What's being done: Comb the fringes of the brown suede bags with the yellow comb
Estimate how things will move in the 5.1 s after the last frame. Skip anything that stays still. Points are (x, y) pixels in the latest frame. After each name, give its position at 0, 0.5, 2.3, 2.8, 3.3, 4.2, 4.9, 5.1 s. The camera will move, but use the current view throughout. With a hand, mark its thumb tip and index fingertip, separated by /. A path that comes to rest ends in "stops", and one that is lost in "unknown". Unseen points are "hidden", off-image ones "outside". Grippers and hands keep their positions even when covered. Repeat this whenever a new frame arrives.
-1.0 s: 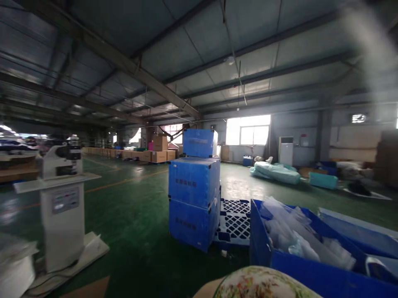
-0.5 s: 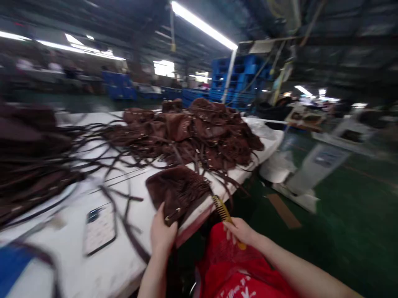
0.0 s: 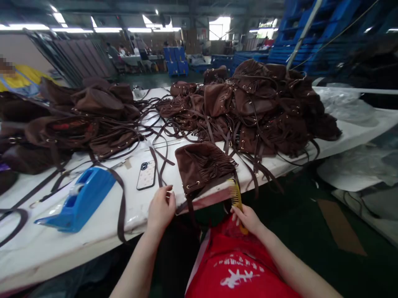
yellow comb: (236, 200) (241, 183) hidden hidden (186, 210) (209, 228) (205, 213) (215, 205)
brown suede fringed bag: (203, 166) (204, 164) hidden hidden (190, 286) (197, 278) (202, 287) (201, 285)
left hand: (174, 196)/(175, 190) (193, 192)/(188, 181) unknown
right hand: (233, 206)/(232, 212) (241, 190)/(236, 194) unknown

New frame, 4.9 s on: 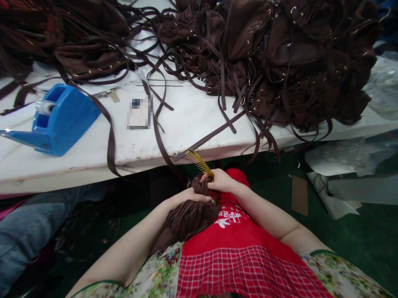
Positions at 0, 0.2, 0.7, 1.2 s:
yellow comb: (200, 164) (212, 159) (199, 183) (201, 177)
right hand: (208, 185)/(202, 182) (217, 175)/(213, 179) (209, 188)/(207, 187) (210, 182)/(209, 187)

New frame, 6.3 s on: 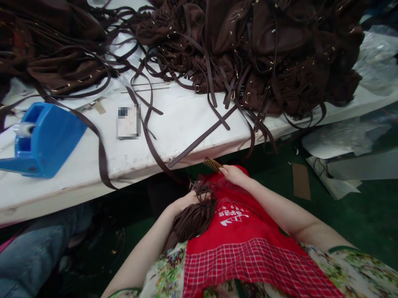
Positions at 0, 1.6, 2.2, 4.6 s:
yellow comb: (213, 166) (178, 196) (197, 166) (195, 172)
brown suede fringed bag: (194, 219) (175, 227) (190, 221) (187, 223)
left hand: (211, 194)/(212, 195) (172, 174)/(175, 179) (205, 196)/(200, 187) (205, 224)/(210, 214)
right hand: (221, 170)/(221, 175) (190, 207)/(191, 204) (209, 187)/(205, 181) (194, 196)/(196, 190)

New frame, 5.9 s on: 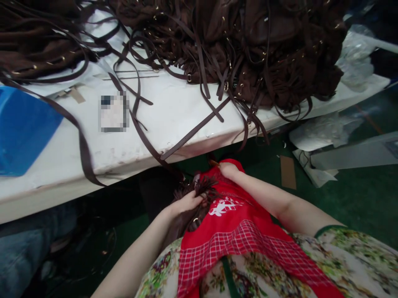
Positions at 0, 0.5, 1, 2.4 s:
yellow comb: (215, 164) (193, 185) (211, 164) (216, 164)
left hand: (209, 193)/(203, 201) (210, 194)/(206, 199) (204, 196)/(204, 200) (206, 201)/(213, 198)
right hand: (219, 165)/(222, 168) (204, 187)/(206, 186) (217, 169)/(221, 171) (220, 166)/(224, 170)

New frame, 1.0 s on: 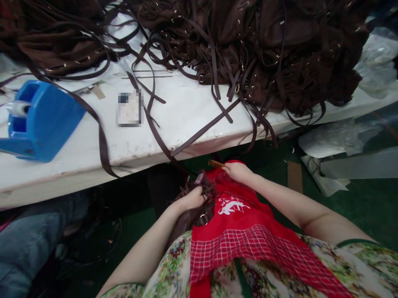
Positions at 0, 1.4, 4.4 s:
yellow comb: (218, 165) (222, 166) (243, 156)
left hand: (209, 195)/(209, 199) (211, 200)/(218, 197) unknown
right hand: (223, 170)/(227, 173) (226, 168)/(229, 171) (247, 164)/(244, 168)

